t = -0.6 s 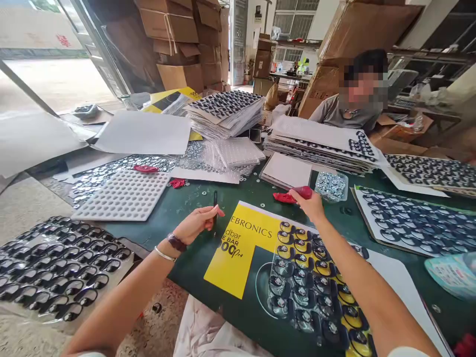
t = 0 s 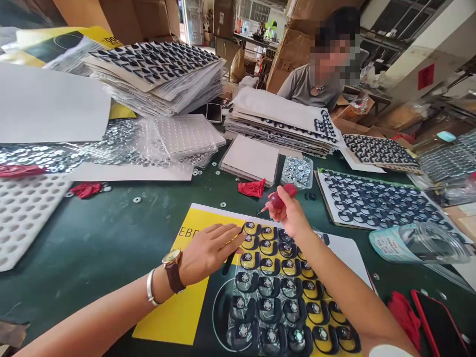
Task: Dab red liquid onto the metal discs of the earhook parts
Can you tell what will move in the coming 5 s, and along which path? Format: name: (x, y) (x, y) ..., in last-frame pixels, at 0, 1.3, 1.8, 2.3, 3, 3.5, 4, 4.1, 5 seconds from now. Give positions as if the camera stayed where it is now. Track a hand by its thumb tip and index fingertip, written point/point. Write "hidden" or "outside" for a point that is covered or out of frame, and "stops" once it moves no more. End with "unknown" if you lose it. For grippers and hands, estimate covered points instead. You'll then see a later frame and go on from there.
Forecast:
red squeeze bottle: (280, 198) (271, 201) (272, 201) (276, 199) (276, 200) (275, 202) (282, 193) (281, 186) (269, 217)
black tweezers: (231, 256) (253, 235) (253, 237) (251, 243) (243, 238) (240, 220) (236, 219) (231, 231) (247, 254)
left hand: (239, 250)/(249, 239) (255, 247)/(258, 238) (256, 246)/(259, 236) (255, 241)/(259, 233) (250, 232)/(259, 227) (249, 220)/(252, 221) (247, 219)/(249, 221) (245, 229)/(251, 227) (250, 258)/(255, 251)
right hand: (281, 186)/(272, 199) (260, 204)/(260, 213) (260, 203)/(261, 213) (263, 201)/(264, 211) (262, 202)/(266, 216) (261, 206)/(263, 217) (269, 194)/(267, 202) (266, 188)/(266, 190) (255, 225)/(257, 227)

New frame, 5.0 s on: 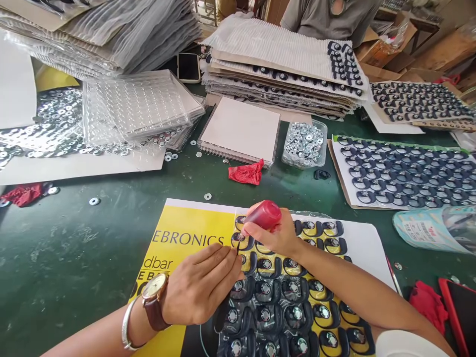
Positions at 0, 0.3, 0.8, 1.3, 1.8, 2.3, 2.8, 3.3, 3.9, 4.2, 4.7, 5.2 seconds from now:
red squeeze bottle: (263, 217) (262, 219) (267, 213) (267, 212) (267, 215) (263, 220) (268, 238) (265, 241) (266, 238) (270, 236) (270, 240) (272, 244)
black tweezers: (234, 270) (233, 270) (233, 270) (234, 261) (214, 268) (210, 241) (233, 295) (227, 330) (226, 327) (222, 321) (212, 306) (204, 318)
left hand: (238, 276)/(244, 264) (238, 276)/(244, 262) (237, 274)/(244, 262) (237, 272)/(244, 260) (231, 257)/(242, 251) (227, 242)/(233, 243) (239, 307)/(245, 293) (241, 307)/(247, 292) (239, 307)/(247, 292) (239, 300)/(246, 289) (232, 288)/(244, 282) (229, 300)/(239, 296)
right hand: (245, 228)/(248, 229) (244, 230)/(248, 231) (250, 219)/(253, 222) (249, 216)/(254, 227) (249, 222)/(253, 229) (245, 232)/(251, 232) (250, 251)/(252, 251) (245, 254)/(251, 258) (246, 251)/(250, 254) (250, 244)/(255, 252) (249, 252)/(255, 252) (250, 266)/(254, 262)

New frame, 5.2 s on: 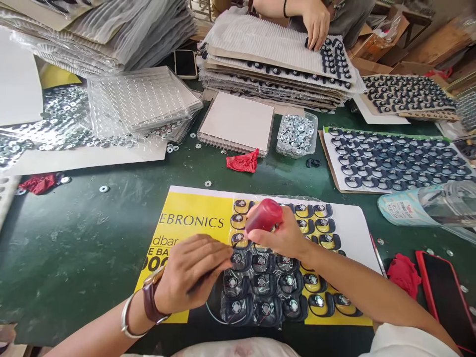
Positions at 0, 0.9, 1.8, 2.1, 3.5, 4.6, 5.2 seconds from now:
red squeeze bottle: (263, 216) (258, 239) (261, 236) (262, 236) (255, 269) (260, 262) (263, 266)
black tweezers: (207, 275) (216, 319) (212, 316) (208, 303) outside outside (201, 353)
left hand: (228, 263)/(236, 258) (232, 298)/(239, 286) (230, 293)/(239, 284) (226, 286)/(238, 281) (233, 340)/(237, 329) (230, 334)/(237, 326) (222, 326)/(233, 322)
right hand: (245, 234)/(249, 232) (239, 252)/(244, 250) unknown

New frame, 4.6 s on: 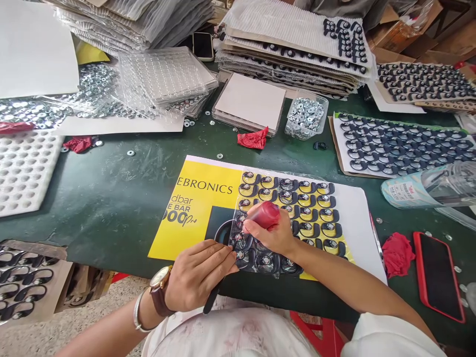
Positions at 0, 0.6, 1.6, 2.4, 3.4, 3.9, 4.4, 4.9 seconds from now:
red squeeze bottle: (263, 216) (265, 218) (265, 217) (262, 209) (264, 239) (264, 236) (270, 237) (266, 242)
black tweezers: (217, 284) (211, 272) (206, 245) (206, 301) (221, 315) (221, 314) (217, 311) (210, 291)
left hand: (234, 266)/(240, 259) (228, 259)/(237, 254) (225, 244)/(230, 244) (231, 278)/(239, 274) (238, 299)/(243, 286) (236, 294)/(243, 286) (236, 292)/(244, 285) (228, 278)/(239, 277)
right hand: (244, 225)/(248, 226) (246, 227)/(250, 228) (247, 225)/(251, 227) (253, 225)/(249, 225) (246, 250)/(249, 244) (247, 245)/(251, 243) (251, 244)/(254, 249) (246, 254)/(251, 252)

